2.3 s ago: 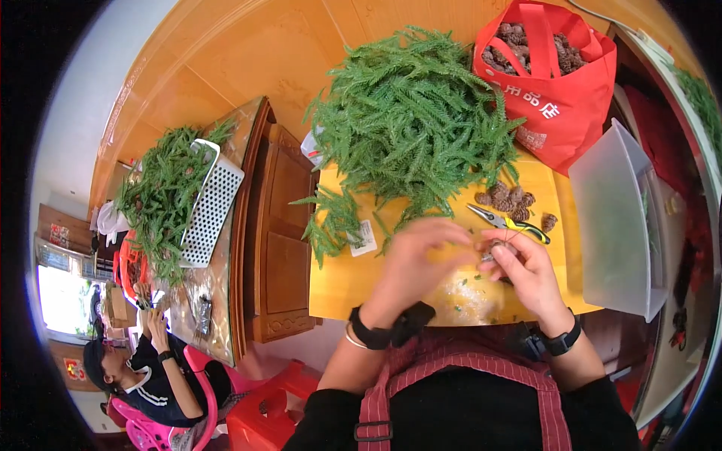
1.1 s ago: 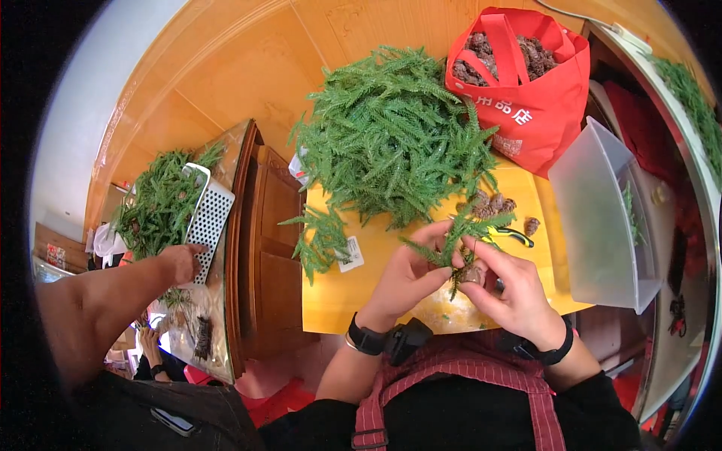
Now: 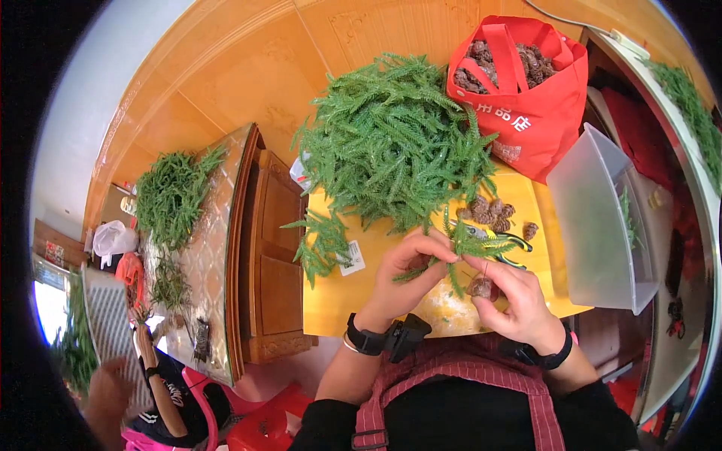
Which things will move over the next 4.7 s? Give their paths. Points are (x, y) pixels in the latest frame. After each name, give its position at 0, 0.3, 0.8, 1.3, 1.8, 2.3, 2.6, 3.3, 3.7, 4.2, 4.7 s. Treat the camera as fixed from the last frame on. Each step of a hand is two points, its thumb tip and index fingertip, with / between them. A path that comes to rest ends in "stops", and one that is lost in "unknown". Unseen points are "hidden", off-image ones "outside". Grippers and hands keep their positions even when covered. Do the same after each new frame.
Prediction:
small brown pine cone: (482, 289) (484, 291) (481, 281) (482, 277) (479, 282) (484, 280) (485, 278) (478, 267) (477, 264) stops
left hand: (446, 267)/(451, 256) (443, 259)/(429, 249) (435, 243)/(433, 217) (436, 249)/(434, 225) (435, 261)/(441, 258) (441, 260)/(453, 265) (442, 258)/(453, 260) (453, 264)/(456, 257) (458, 264)/(454, 253) (456, 261)/(453, 253) (465, 268)/(457, 251)
right hand: (482, 297)/(473, 256) (478, 303)/(481, 275) (470, 294)/(479, 270) (473, 288)/(481, 264) (471, 289)/(477, 267) (474, 289)/(480, 265) (472, 289)/(486, 265) (469, 280)/(485, 256) (474, 277)/(485, 255) stops

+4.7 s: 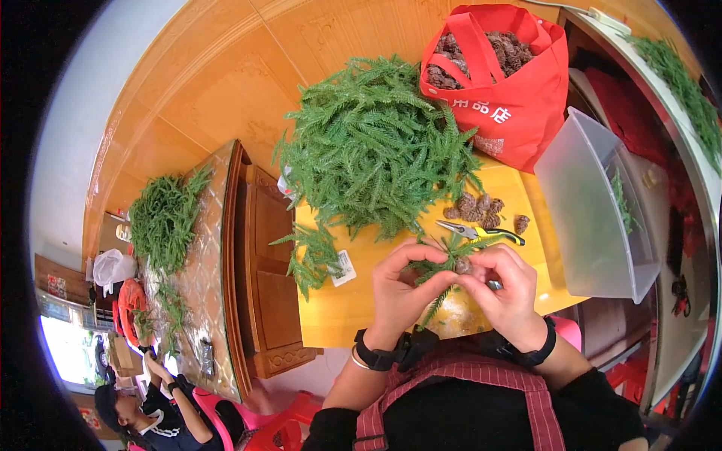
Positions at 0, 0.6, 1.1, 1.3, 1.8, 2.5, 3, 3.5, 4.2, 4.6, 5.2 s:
green artificial fir sprig: (449, 259) (452, 255) (446, 250) (447, 267) (440, 307) (433, 306) (427, 264) (434, 263) (446, 283) (453, 283) (429, 292)
left hand: (453, 273)/(443, 256) (452, 274)/(437, 264) (445, 273)/(431, 266) (442, 287)/(432, 282) (442, 329)/(440, 321) (441, 328)/(438, 318) (435, 294)/(429, 289) (434, 278)/(418, 242) (449, 286)/(442, 270) (452, 289)/(449, 251) (432, 301)/(429, 271)
right hand: (461, 277)/(473, 261) (460, 277)/(470, 259) (464, 278)/(464, 262) (501, 267)/(485, 256) (461, 318)/(456, 298) (454, 315)/(457, 306) (453, 277)/(455, 275) (453, 258)/(459, 255) (462, 274)/(472, 271) (490, 256)/(495, 237) (503, 255)/(509, 248)

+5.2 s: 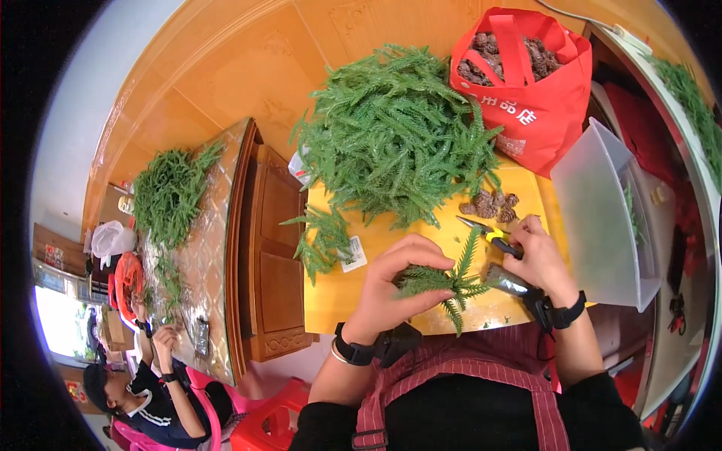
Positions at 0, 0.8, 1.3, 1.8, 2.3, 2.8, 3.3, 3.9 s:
green artificial fir sprig: (448, 282) (432, 269) (432, 268) (434, 271) (438, 257) (434, 264) (432, 275) (438, 265)
yellow and black needle-nose pliers: (493, 236) (515, 277) (509, 275) (508, 278) (510, 268) (505, 276) (504, 283) (506, 274)
left hand: (449, 292)/(450, 261) (436, 270)/(432, 246) (442, 272)/(437, 247) (444, 276)/(439, 252) (443, 258)/(435, 236) (441, 270)/(435, 246) (437, 282)/(435, 258) (448, 267)/(437, 246)
right hand: (513, 254)/(520, 248) (523, 315)/(535, 297) (515, 313)/(532, 289) (515, 315)/(532, 290) (512, 307)/(532, 291) (515, 316)/(525, 293) (512, 320)/(524, 297) (511, 314)/(524, 290)

